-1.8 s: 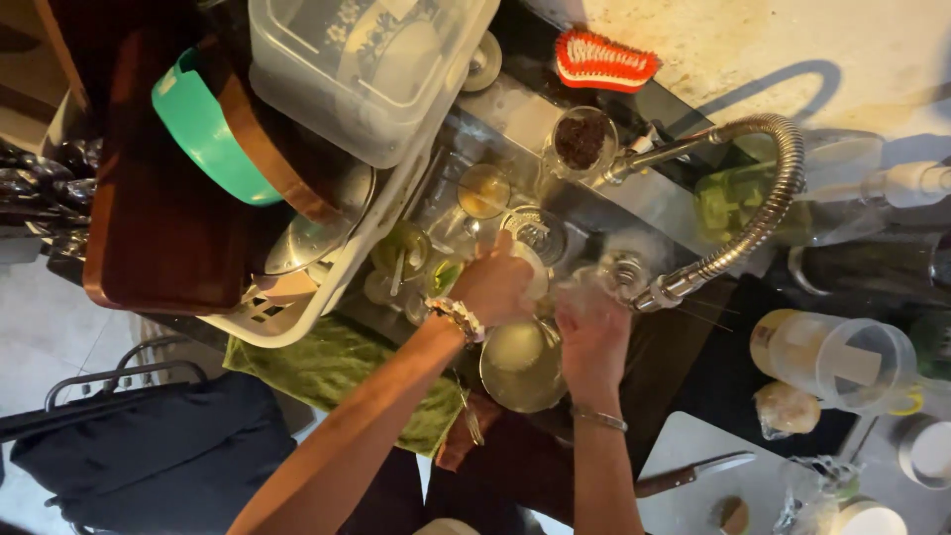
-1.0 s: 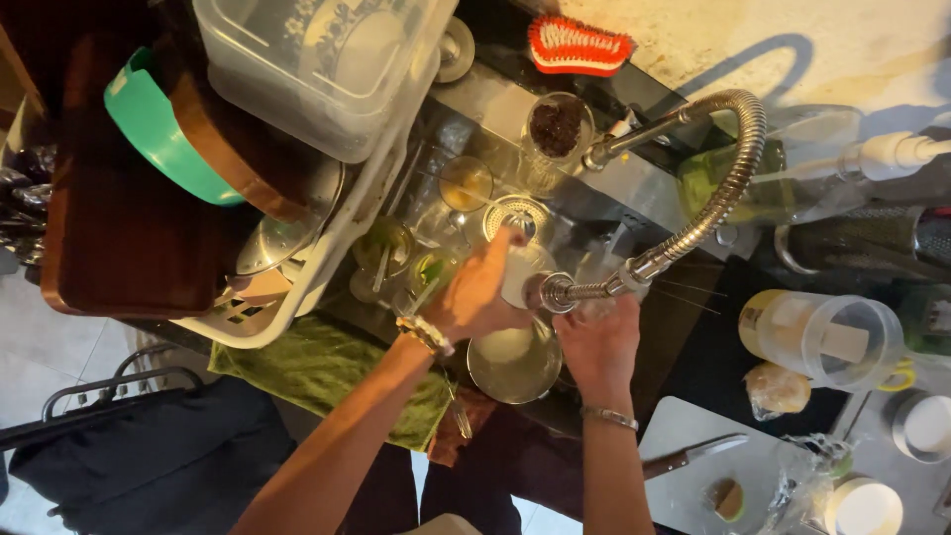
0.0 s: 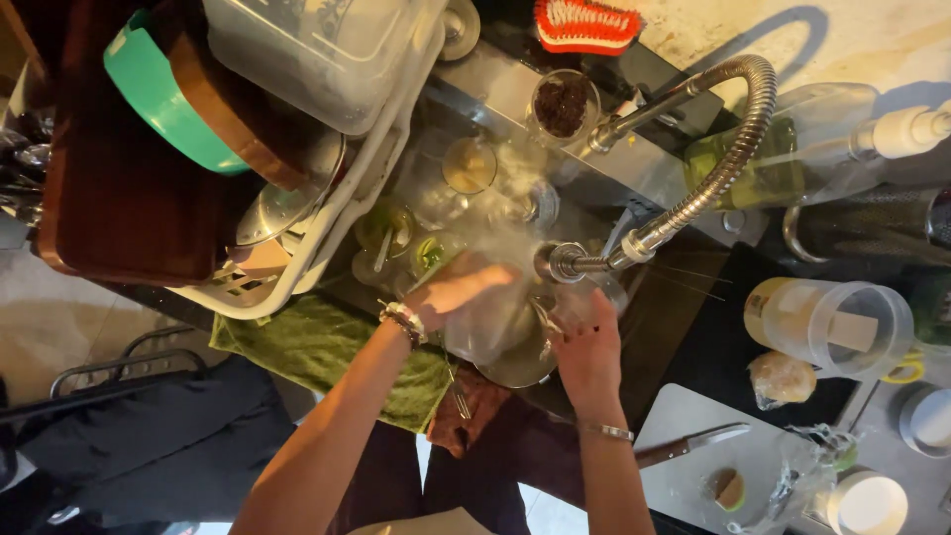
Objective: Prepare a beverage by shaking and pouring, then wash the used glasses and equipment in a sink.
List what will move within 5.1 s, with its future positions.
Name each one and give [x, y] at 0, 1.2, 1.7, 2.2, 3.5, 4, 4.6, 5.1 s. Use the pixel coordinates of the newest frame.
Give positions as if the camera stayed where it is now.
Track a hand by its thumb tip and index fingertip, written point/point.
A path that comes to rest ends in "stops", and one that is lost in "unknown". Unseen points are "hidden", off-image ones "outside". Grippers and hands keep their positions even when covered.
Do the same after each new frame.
clear plastic shaker cup: [484, 312] [475, 328] [498, 333] [545, 344] [494, 314] [453, 280] [493, 272] [430, 259]
dark scouring pad: [562, 104] [562, 104] [546, 83] [586, 367] [498, 327] [538, 359] [589, 324] hidden
left hand: [500, 268]/[507, 255] [470, 275]/[504, 302] [472, 318]/[482, 322] [513, 315]/[544, 328] [477, 286]/[484, 282] [438, 248]/[438, 249] [461, 243]/[497, 248] [455, 254]/[391, 236]
right hand: [600, 297]/[576, 286] [602, 182]/[591, 171] [581, 109]/[592, 101] [654, 371]/[650, 348] [495, 328]/[497, 298] [553, 331]/[539, 321] [621, 314]/[597, 294] [546, 308]/[564, 278]

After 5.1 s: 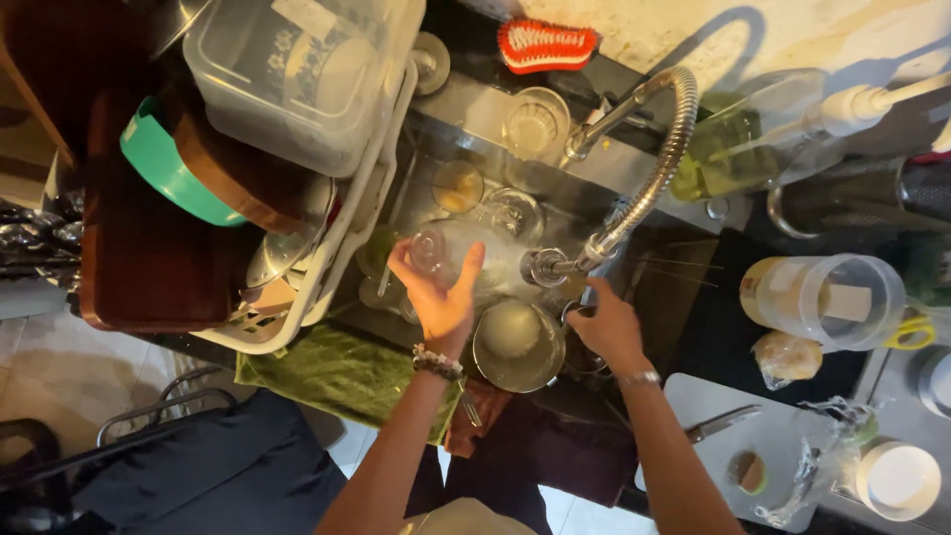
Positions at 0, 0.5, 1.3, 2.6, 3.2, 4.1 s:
clear plastic shaker cup: [453, 256] [488, 273] [462, 307] [504, 328] [454, 338] [446, 350]
dark scouring pad: hidden hidden hidden [629, 301] [546, 124] [546, 124]
left hand: [477, 249]/[418, 237] [435, 252]/[463, 265] [442, 287]/[422, 270] [453, 275]/[501, 285] [417, 280]/[483, 295] [396, 289]/[471, 302]
right hand: [570, 312]/[588, 282] [571, 277]/[586, 271] [576, 221]/[584, 211] [644, 274]/[620, 263] [553, 246]/[554, 230] [529, 232]/[542, 223]

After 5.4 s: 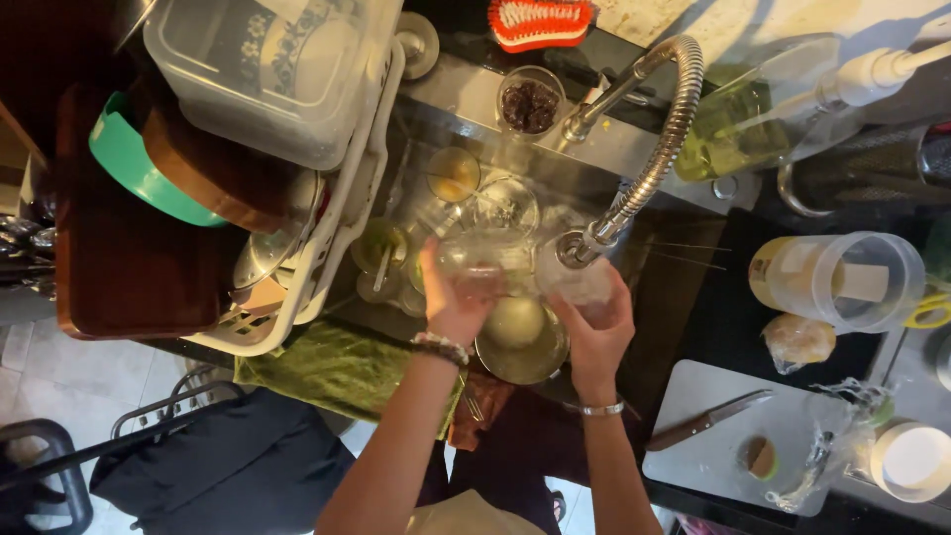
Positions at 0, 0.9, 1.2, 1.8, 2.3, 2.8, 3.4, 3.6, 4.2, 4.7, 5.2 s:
clear plastic shaker cup: [483, 265] [501, 252] [511, 256] [509, 263] [509, 269] [465, 278] [459, 303] [450, 301] [467, 284] stops
clear plastic shaker lid: [575, 270] [556, 307] [592, 334] hidden hidden hidden hidden hidden hidden hidden hidden
left hand: [429, 241]/[486, 259] [452, 237]/[503, 237] [483, 236]/[519, 233] [539, 296]/[499, 227] [466, 230]/[510, 229] [439, 232]/[478, 238] [441, 256]/[473, 267] [433, 256]/[465, 268] [454, 238]/[488, 257] stops
right hand: [553, 297]/[592, 262] [537, 311]/[561, 283] [580, 334]/[593, 316] [560, 352]/[565, 341] [582, 363]/[580, 345] [526, 291]/[527, 279] [513, 295]/[514, 289] [508, 291]/[507, 288] [526, 278]/[525, 270] [515, 279]/[517, 271] [513, 281]/[515, 274]

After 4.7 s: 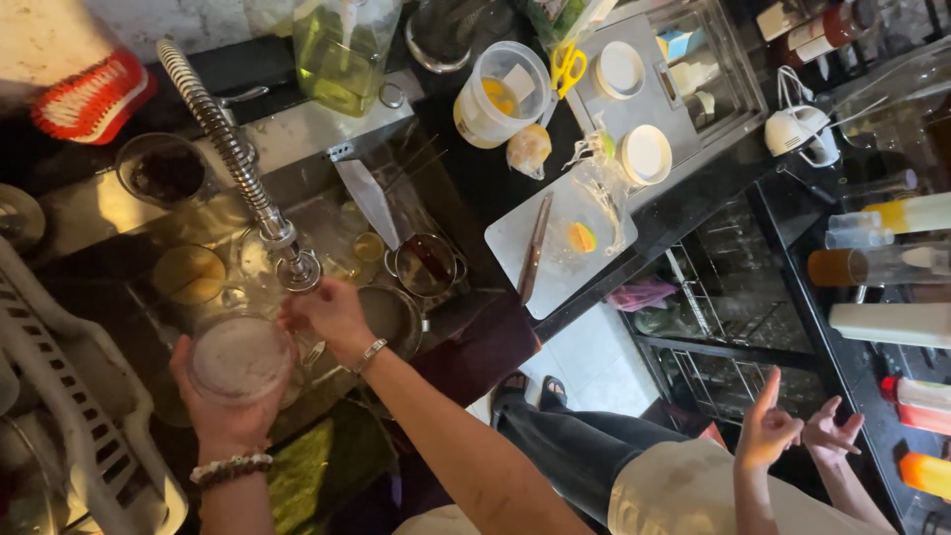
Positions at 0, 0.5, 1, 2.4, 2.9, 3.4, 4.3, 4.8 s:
clear plastic shaker cup: [241, 360] [241, 356] [250, 344] [175, 393] [188, 400] [181, 397] [190, 413] [258, 374]
clear plastic shaker lid: hidden hidden [344, 348] [284, 370] [298, 348] [301, 335] [301, 316] [315, 324]
left hand: [179, 339]/[237, 316] [185, 340]/[238, 315] [187, 339]/[227, 309] [206, 384]/[118, 454] [226, 380]/[138, 423] [223, 382]/[130, 421] [225, 389]/[131, 439] [216, 382]/[252, 357]
right hand: [293, 302]/[289, 295] [295, 305]/[292, 296] [322, 356]/[317, 334] [301, 374]/[296, 371] [318, 359]/[317, 351] [318, 351]/[311, 345] [317, 357]/[314, 352] [338, 356]/[331, 353]

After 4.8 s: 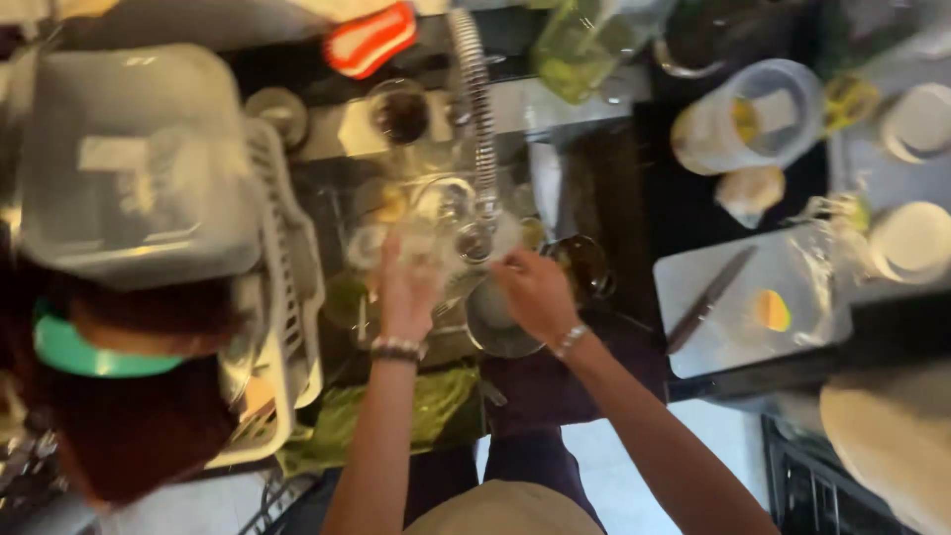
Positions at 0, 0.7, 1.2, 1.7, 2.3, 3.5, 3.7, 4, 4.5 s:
clear plastic shaker cup: [416, 253] [416, 238] [420, 226] [366, 230] [358, 238] [422, 206] [441, 208] [450, 215] [436, 206]
clear plastic shaker lid: [498, 238] [495, 227] [511, 218] [463, 218] [459, 199] [534, 205] [541, 200] [550, 197] [547, 205]
left hand: [389, 238]/[415, 238] [369, 215]/[414, 207] [371, 209]/[420, 203] [413, 234]/[312, 221] [405, 241]/[308, 240] [378, 197]/[430, 204] [390, 188]/[445, 198] [401, 196]/[456, 200] [389, 197]/[444, 201]
right hand: [500, 275]/[494, 270] [501, 270]/[497, 260] [512, 258]/[506, 244] [477, 253]/[473, 243] [469, 241]/[463, 237] [527, 229]/[529, 217] [534, 227]/[536, 215] [544, 224]/[548, 212] [547, 226]/[550, 215]

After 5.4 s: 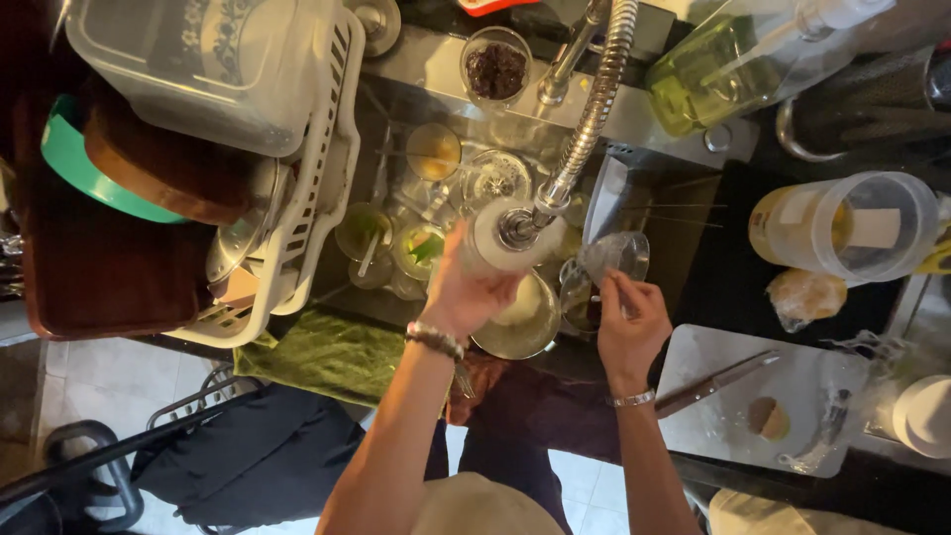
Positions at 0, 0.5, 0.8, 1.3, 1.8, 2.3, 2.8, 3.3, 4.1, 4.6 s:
clear plastic shaker cup: [508, 238] [510, 238] [515, 231] [515, 223] [495, 228] [524, 210] [484, 216] [480, 229] [481, 309] [429, 302]
clear plastic shaker lid: [614, 259] [617, 258] [618, 258] [609, 252] [605, 241] [599, 254] [612, 262] [595, 286] [507, 342] [525, 315]
left hand: [456, 220]/[506, 236] [465, 218]/[517, 231] [472, 220]/[518, 229] [474, 213]/[527, 223] [472, 215]/[483, 215] [559, 235]/[507, 172] [499, 231]/[475, 195] [498, 253]/[432, 211] [500, 340]/[465, 306] [459, 338]/[424, 307]
right hand: [609, 282]/[614, 271] [610, 283]/[616, 272] [608, 282]/[614, 273] [606, 278]/[611, 271] [596, 275]/[599, 264] [599, 280]/[601, 272] [610, 292]/[611, 281] [590, 318]/[592, 309] [539, 351]/[537, 345] [532, 354]/[528, 343]

